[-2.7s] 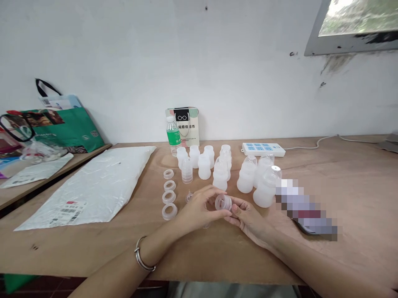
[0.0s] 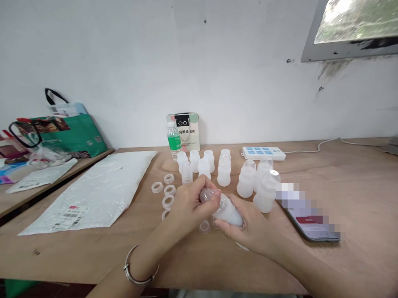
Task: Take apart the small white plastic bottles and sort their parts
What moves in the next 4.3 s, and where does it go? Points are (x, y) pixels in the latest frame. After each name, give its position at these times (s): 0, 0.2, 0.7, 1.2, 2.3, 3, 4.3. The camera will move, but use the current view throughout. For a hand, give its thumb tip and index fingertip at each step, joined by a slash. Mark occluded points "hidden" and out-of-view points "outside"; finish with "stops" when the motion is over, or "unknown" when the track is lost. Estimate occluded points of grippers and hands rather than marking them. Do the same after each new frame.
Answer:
white plastic bottle: (230, 214) (245, 205) (242, 212) (233, 213) (222, 187) stops
translucent screw ring: hidden (234, 195) (231, 185) (216, 189) (184, 176) (208, 185) (213, 195)
clear silicone nipple: hidden (231, 190) (230, 178) (212, 183) (181, 175) (200, 182) (208, 195)
clear bottle cap: (208, 196) (174, 165) (203, 193) hidden (202, 195) stops
left hand: (213, 190)/(209, 195) (178, 160)/(178, 170) (209, 195)/(205, 186) (226, 190)/(221, 192) (200, 173)/(191, 177) (215, 197)/(208, 178) (219, 205)/(220, 187)
right hand: (216, 221)/(218, 212) (228, 206)/(234, 199) (234, 184)/(229, 190) (221, 206)/(227, 195) (217, 192)/(222, 179) (219, 194)/(219, 177) (217, 198)/(211, 186)

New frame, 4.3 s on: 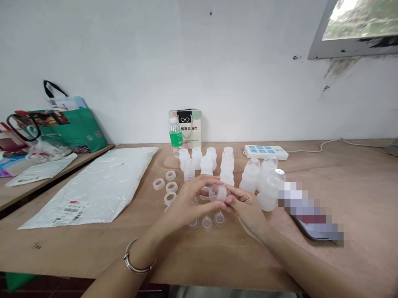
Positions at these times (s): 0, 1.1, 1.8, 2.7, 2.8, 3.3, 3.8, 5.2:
white plastic bottle: (227, 165) (227, 165) (237, 158) (261, 214) (261, 218) (250, 221) (233, 197) (247, 208)
translucent screw ring: (218, 193) hidden hidden hidden (151, 203) stops
translucent screw ring: hidden hidden hidden (249, 202) (247, 200) (236, 195) (220, 183) (201, 185)
clear silicone nipple: (214, 193) (232, 227) stops
clear silicone nipple: hidden hidden hidden (243, 196) (241, 194) (231, 188) (215, 176) (196, 183)
clear bottle cap: hidden hidden (214, 139) (196, 175) (199, 179) (202, 180) hidden hidden
left hand: (224, 203)/(225, 184) (193, 176)/(192, 171) (236, 154)/(229, 138) (208, 180)/(203, 175) (210, 186)/(205, 178) (212, 186)/(215, 176) (224, 191)/(219, 172) (208, 194)/(201, 178)
right hand: (222, 195)/(215, 184) (231, 212)/(235, 218) (253, 204)/(267, 180) (245, 220)/(249, 209) (244, 216)/(250, 208) (232, 210)/(235, 199) (220, 201)/(233, 185) (250, 220)/(263, 193)

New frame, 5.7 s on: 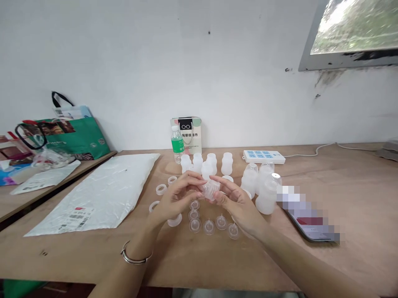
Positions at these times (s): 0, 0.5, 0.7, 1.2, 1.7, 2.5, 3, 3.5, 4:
translucent screw ring: (211, 190) (205, 196) (204, 201) (203, 197) (170, 184) (149, 196) (150, 198) (148, 201) (148, 201)
clear silicone nipple: (206, 188) (202, 192) (202, 195) (203, 195) (203, 206) (204, 208) (205, 209) (205, 212) (205, 212)
left hand: (204, 196)/(208, 186) (204, 190)/(200, 188) (205, 196)/(197, 194) (201, 194)/(202, 197) (177, 186)/(172, 174) (151, 201)/(151, 197) (152, 200)/(153, 199) (207, 168)/(208, 158) (210, 167)/(213, 160)
right hand: (212, 192)/(208, 178) (205, 200)/(201, 182) (203, 205)/(199, 186) (204, 200)/(203, 181) (199, 203)/(202, 202) (212, 212)/(198, 207) (212, 209)/(200, 205) (225, 210)/(209, 209) (265, 193)/(274, 191)

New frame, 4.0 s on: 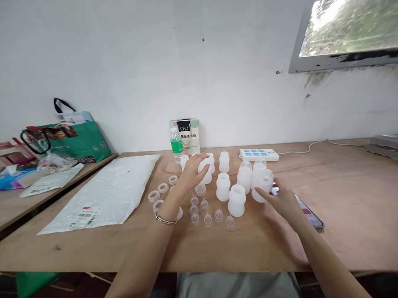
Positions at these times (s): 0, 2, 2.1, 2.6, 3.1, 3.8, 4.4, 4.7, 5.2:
white plastic bottle: (261, 188) (226, 206) (224, 208) (221, 202) (266, 198) (249, 194) stops
translucent screw ring: hidden (221, 179) (217, 180) (206, 188) (190, 174) (201, 183) (208, 186) (208, 186) (202, 182)
clear silicone nipple: hidden (219, 172) (214, 172) (200, 182) (186, 173) (196, 182) (203, 186) (204, 186) (207, 193)
clear bottle cap: (266, 178) (199, 180) stops
left hand: (207, 164)/(210, 158) (203, 171)/(208, 165) (208, 174)/(216, 164) (214, 183)/(203, 184) (197, 179)/(194, 167) (209, 197)/(199, 181) (203, 185)/(203, 184) (206, 188)/(200, 189) (199, 191)/(199, 187)
right hand: (258, 187)/(266, 185) (227, 175)/(217, 180) (225, 176)/(217, 181) (216, 210)/(222, 186) (256, 202)/(262, 187) (272, 194)/(288, 181) (209, 187)/(206, 176) (206, 195)/(204, 181) (206, 190)/(204, 182)

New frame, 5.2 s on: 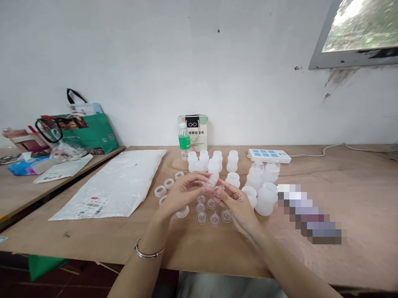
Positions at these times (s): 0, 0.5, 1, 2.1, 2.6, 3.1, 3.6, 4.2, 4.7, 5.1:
white plastic bottle: (271, 175) (271, 175) (271, 175) (283, 161) (251, 239) (257, 216) (249, 210) (238, 198) (235, 201) (229, 212)
translucent screw ring: (213, 180) (165, 191) (170, 192) hidden (172, 191) stops
translucent screw ring: hidden hidden hidden hidden (232, 220) (240, 196) (237, 185) (227, 177) (224, 184) (204, 176)
clear silicone nipple: (218, 192) (215, 236) (215, 232) stops
clear silicone nipple: hidden hidden hidden hidden hidden (234, 189) (233, 177) (224, 169) (220, 176) (198, 171)
clear bottle cap: (274, 166) (274, 166) (274, 166) (294, 146) (222, 213) (188, 156) (206, 171) hidden hidden hidden
left hand: (210, 189)/(209, 185) (167, 194)/(172, 187) (172, 195)/(173, 191) (204, 160)/(206, 155) (234, 207)/(236, 216) (194, 154)/(189, 155) (214, 172)/(212, 166) (232, 183)/(228, 167) (227, 198)/(224, 160) (212, 176)/(210, 171)
right hand: (217, 189)/(214, 180) (215, 241)/(212, 239) (218, 234)/(211, 235) (275, 162)/(275, 159) (233, 258)/(227, 232) (239, 218)/(240, 201) (234, 194)/(231, 185) (222, 199)/(236, 179) (220, 207)/(232, 187) (220, 224)/(223, 195)

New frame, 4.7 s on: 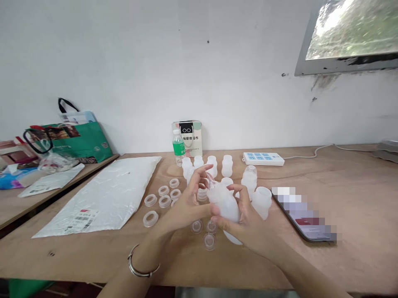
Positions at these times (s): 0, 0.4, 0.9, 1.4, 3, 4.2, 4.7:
white plastic bottle: (227, 209) (222, 221) (281, 230) (270, 223) stops
translucent screw ring: (216, 191) (195, 184) (194, 182) (207, 191) (213, 191) (162, 226) hidden
clear silicone nipple: (211, 184) (189, 179) (191, 179) (201, 189) (210, 196) (222, 245) (219, 241)
left hand: (218, 207)/(216, 167) (202, 184)/(201, 179) (199, 184)/(200, 175) (208, 201)/(208, 184) (214, 208)/(211, 194) (159, 230)/(167, 223) (245, 175)/(247, 162)
right hand: (212, 216)/(225, 194) (212, 234)/(216, 203) (272, 231)/(278, 214) (304, 244)/(305, 229) (217, 186)/(216, 186) (235, 254)/(223, 261) (226, 262)/(218, 255)

